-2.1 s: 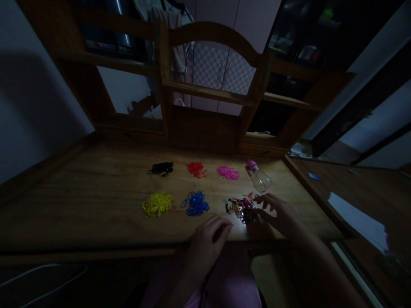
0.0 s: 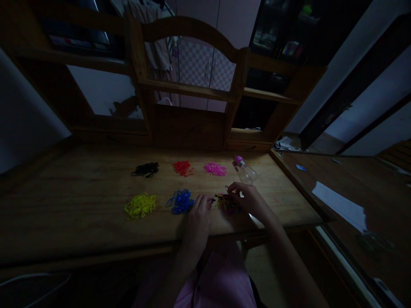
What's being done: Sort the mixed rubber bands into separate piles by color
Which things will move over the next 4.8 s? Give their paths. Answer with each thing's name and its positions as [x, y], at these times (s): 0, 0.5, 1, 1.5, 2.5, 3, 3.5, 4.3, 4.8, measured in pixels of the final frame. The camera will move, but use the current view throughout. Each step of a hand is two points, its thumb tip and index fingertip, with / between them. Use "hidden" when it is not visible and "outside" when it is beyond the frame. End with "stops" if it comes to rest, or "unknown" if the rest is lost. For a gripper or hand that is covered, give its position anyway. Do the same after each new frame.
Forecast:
left hand: [209, 203]/[215, 201] [210, 202]/[216, 201] [216, 198]/[220, 197] [216, 196]/[221, 196] [218, 189]/[219, 186] [220, 191]/[220, 188] [222, 193]/[222, 190] [223, 193]/[223, 191] [219, 190]/[220, 190]
right hand: [233, 193]/[229, 193] [227, 190]/[228, 190] [239, 188]/[237, 187] [251, 196]/[249, 193] [240, 196]/[238, 192] [240, 196]/[238, 192] [230, 187]/[227, 183] [231, 185]/[229, 182] [234, 186]/[233, 183]

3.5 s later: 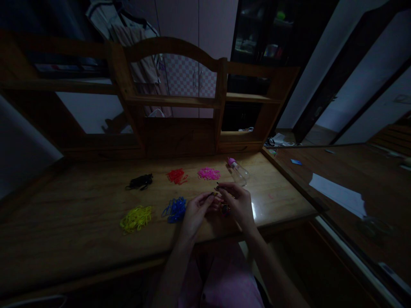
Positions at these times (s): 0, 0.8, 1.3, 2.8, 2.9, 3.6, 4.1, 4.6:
bunch of black rubber bands: [215, 194] [214, 195] [213, 194] [177, 199] [156, 185] hidden hidden hidden
left hand: [216, 197]/[216, 194] [216, 196]/[217, 195] [213, 194]/[214, 194] [177, 193]/[174, 189] [154, 184]/[152, 178] [146, 168]/[152, 166] [231, 218]/[232, 210] [229, 211]/[230, 212]
right hand: [222, 190]/[219, 187] [222, 188]/[221, 185] [226, 188]/[226, 186] [235, 201]/[233, 197] [241, 198]/[238, 197] [246, 196]/[242, 197] [249, 195]/[245, 197] [249, 194]/[244, 197]

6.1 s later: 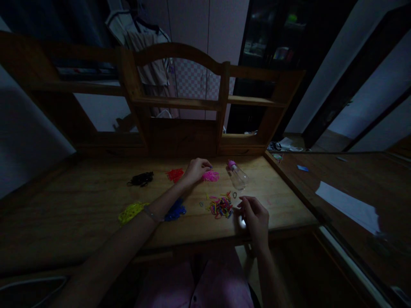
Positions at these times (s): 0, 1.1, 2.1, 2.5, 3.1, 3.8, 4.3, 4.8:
left hand: [211, 169]/[213, 168] [202, 203]/[204, 206] [208, 206]/[208, 209] [207, 206]/[210, 207] [201, 192]/[202, 192] [177, 197]/[186, 195] [154, 195]/[155, 193] [225, 209]/[225, 207]

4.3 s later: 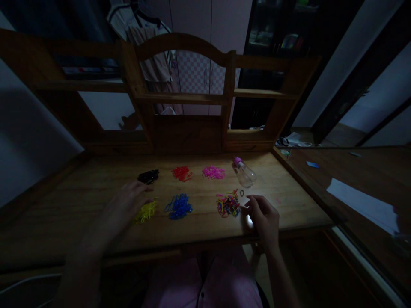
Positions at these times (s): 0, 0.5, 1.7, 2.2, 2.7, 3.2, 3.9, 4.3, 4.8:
red rubber band: hidden hidden [225, 202] [219, 212] [205, 218] [182, 167] hidden hidden hidden
yellow rubber band: hidden hidden hidden [222, 214] [208, 219] [209, 215] [149, 203] hidden hidden
left hand: [159, 193]/[161, 191] [232, 208]/[232, 205] [224, 216]/[229, 215] [216, 211]/[218, 216] [203, 216]/[203, 210] [182, 170]/[184, 174] [128, 189]/[132, 186] [158, 191]/[161, 197] [221, 210]/[223, 204]
right hand: [252, 199]/[249, 199] [253, 198]/[249, 199] [253, 198]/[249, 199] [229, 215]/[224, 209] [210, 221]/[213, 222] [209, 214]/[210, 215] [154, 208]/[151, 207] [238, 194]/[235, 192] [253, 198]/[251, 197]

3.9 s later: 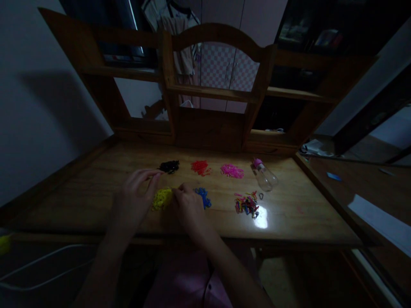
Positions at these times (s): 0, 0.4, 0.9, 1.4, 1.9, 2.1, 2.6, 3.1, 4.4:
pink rubber band: hidden hidden hidden [237, 194] [237, 183] [237, 178] [237, 168] hidden hidden
left hand: [159, 177]/[162, 174] [180, 182]/[181, 188] [241, 210]/[243, 205] [234, 197]/[240, 195] [242, 202]/[244, 205] [238, 200]/[242, 202] [239, 166]/[238, 168] [249, 193]/[252, 191] [257, 190]/[257, 192]
right hand: [177, 198]/[173, 196] [262, 197]/[257, 194] [276, 203]/[271, 202] [279, 206]/[271, 204] stops

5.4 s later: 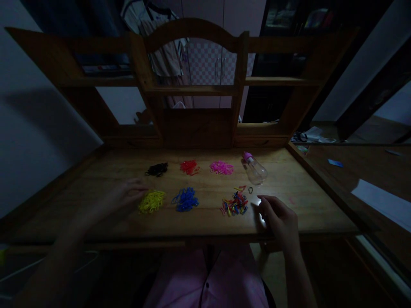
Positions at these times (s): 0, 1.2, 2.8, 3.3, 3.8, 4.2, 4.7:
red rubber band: [242, 187] [242, 187] hidden hidden [185, 163] hidden hidden
left hand: [146, 190]/[151, 190] [222, 200]/[228, 198] [174, 209]/[177, 204] [205, 214]/[213, 215] [199, 210]/[207, 211] [202, 210]/[208, 215] [202, 210]/[208, 216]
right hand: [264, 201]/[260, 198] [264, 200]/[260, 199] [244, 186]/[242, 182] [248, 177]/[241, 177] [189, 162]/[187, 162] [249, 184]/[242, 179] [243, 184]/[238, 182]

